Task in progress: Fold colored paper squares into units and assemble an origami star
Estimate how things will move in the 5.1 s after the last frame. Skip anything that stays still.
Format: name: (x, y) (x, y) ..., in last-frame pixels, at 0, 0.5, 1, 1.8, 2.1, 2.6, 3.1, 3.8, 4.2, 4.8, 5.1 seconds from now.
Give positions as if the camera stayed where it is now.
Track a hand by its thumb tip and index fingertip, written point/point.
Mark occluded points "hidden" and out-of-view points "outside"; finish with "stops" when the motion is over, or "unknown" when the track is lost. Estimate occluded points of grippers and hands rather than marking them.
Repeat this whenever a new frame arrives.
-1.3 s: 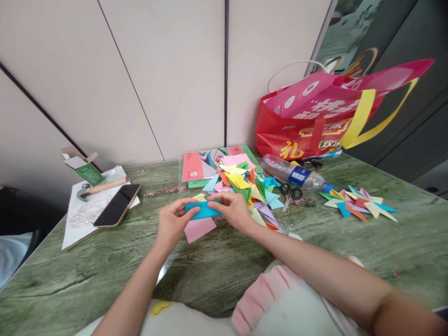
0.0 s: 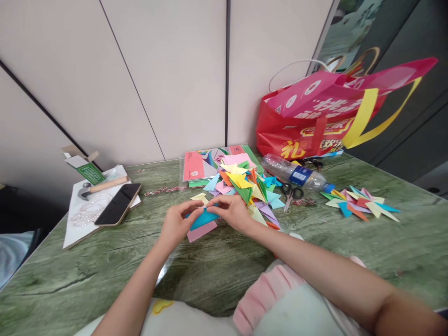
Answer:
blue paper square: (203, 219) (205, 221) (207, 211) (206, 212) (205, 212) (200, 208) (206, 209) (210, 227) (176, 206) (191, 215) (193, 209)
left hand: (204, 210)/(206, 206) (204, 213)/(207, 220) (204, 209)/(208, 216) (204, 208)/(207, 214) (203, 208)/(206, 215) (197, 206)/(202, 210) (203, 208)/(207, 212) (206, 209)/(207, 211) (173, 193)/(172, 196) (190, 199)/(190, 201) (192, 199)/(193, 197)
right hand: (207, 209)/(207, 208) (206, 212)/(205, 207) (205, 216)/(209, 212) (210, 204)/(217, 207) (211, 199)/(216, 206) (207, 206)/(210, 213) (210, 201)/(211, 208) (209, 214)/(208, 222) (211, 213)/(208, 219) (204, 226)/(198, 217) (208, 212)/(203, 207)

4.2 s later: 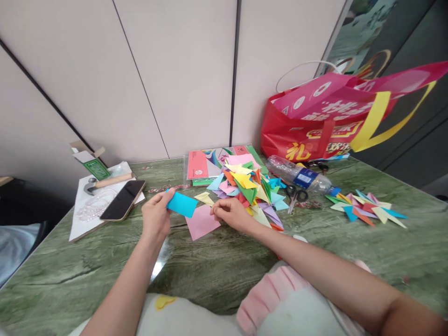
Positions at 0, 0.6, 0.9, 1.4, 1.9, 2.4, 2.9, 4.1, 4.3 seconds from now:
blue paper square: (181, 203) (195, 213) (198, 207) (202, 200) (201, 206) (198, 205) (197, 205) (198, 206) (200, 198)
left hand: (178, 190)/(177, 194) (194, 196)/(194, 199) (197, 197)/(198, 195) (203, 203)/(200, 193) (199, 200)/(198, 197) (196, 199)/(193, 196) (200, 204)/(192, 194) (198, 201)/(192, 190) (197, 200)/(190, 187)
right hand: (215, 212)/(211, 217) (208, 224)/(202, 215) (212, 210)/(207, 205) (216, 198)/(217, 201) (223, 208)/(214, 206) (210, 222)/(204, 214) (207, 224)/(203, 216) (209, 221)/(208, 217) (215, 207)/(212, 206)

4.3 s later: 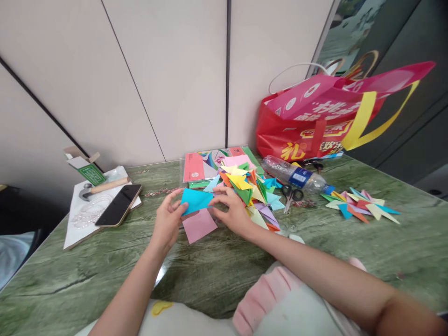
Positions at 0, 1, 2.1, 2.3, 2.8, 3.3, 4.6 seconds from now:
blue paper square: (196, 201) (199, 200) (207, 200) stops
left hand: (192, 203)/(186, 190) (199, 201)/(201, 194) (206, 209)/(208, 196) (206, 209)/(208, 197) (204, 208)/(205, 201) (204, 210)/(204, 205) (207, 212)/(208, 207)
right hand: (211, 209)/(209, 208) (200, 227)/(205, 218) (208, 209)/(210, 202) (207, 211)/(212, 203) (208, 210)/(212, 204) (208, 209)/(210, 207) (208, 209)/(210, 208)

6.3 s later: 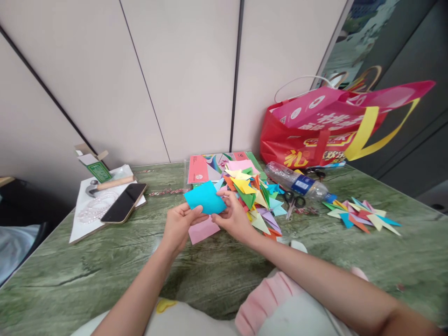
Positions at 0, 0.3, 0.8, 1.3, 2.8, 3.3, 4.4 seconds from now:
blue paper square: (205, 198) (207, 209) (213, 218) (210, 242) (209, 222) stops
left hand: (204, 207)/(206, 202) (205, 215)/(207, 212) (210, 218)/(206, 201) (209, 228)/(209, 201) (207, 213)/(205, 203) stops

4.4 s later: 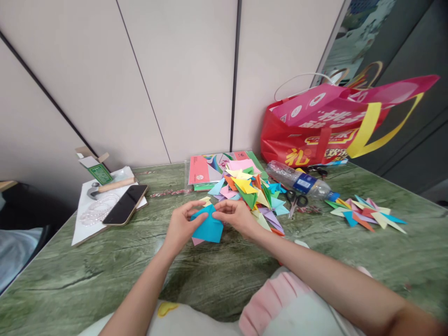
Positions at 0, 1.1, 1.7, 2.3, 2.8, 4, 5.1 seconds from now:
blue paper square: (208, 225) (211, 229) (212, 231) (210, 229) (211, 238) (207, 226) (205, 226)
left hand: (210, 214)/(206, 205) (213, 219)/(211, 212) (217, 225)/(213, 223) (216, 223)/(213, 221) (212, 215)/(209, 222) (207, 210)/(206, 212) (207, 210)/(206, 211)
right hand: (213, 216)/(214, 211) (214, 209)/(215, 214) (213, 212)/(213, 215) (212, 215)/(212, 215) (210, 222)/(212, 223) (213, 218)/(209, 216) (212, 217)/(209, 212)

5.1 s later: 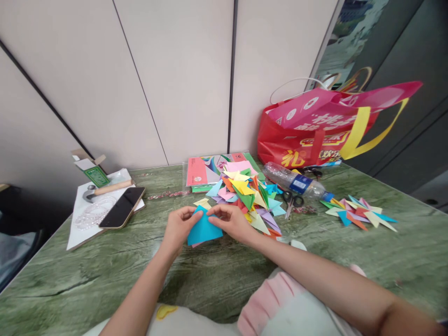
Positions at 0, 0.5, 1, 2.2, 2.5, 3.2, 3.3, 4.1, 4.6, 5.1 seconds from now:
blue paper square: (204, 228) (206, 223) (212, 212) (209, 204) (212, 199) (213, 199) (213, 199) (212, 202) stops
left hand: (206, 212)/(204, 213) (206, 214)/(205, 215) (207, 215)/(208, 209) (202, 214)/(203, 212) (206, 215)/(207, 213) (208, 212)/(208, 210) (209, 212)/(209, 211) (210, 214)/(210, 210) (210, 215)/(209, 211) (213, 217)/(211, 215)
right hand: (210, 219)/(207, 214) (212, 217)/(211, 210) (218, 213)/(211, 211) (212, 218)/(212, 209) (214, 212)/(216, 210) (215, 210)/(217, 210) (214, 210)/(218, 210) (214, 212)/(217, 208) (213, 211)/(220, 198) (212, 216)/(218, 199)

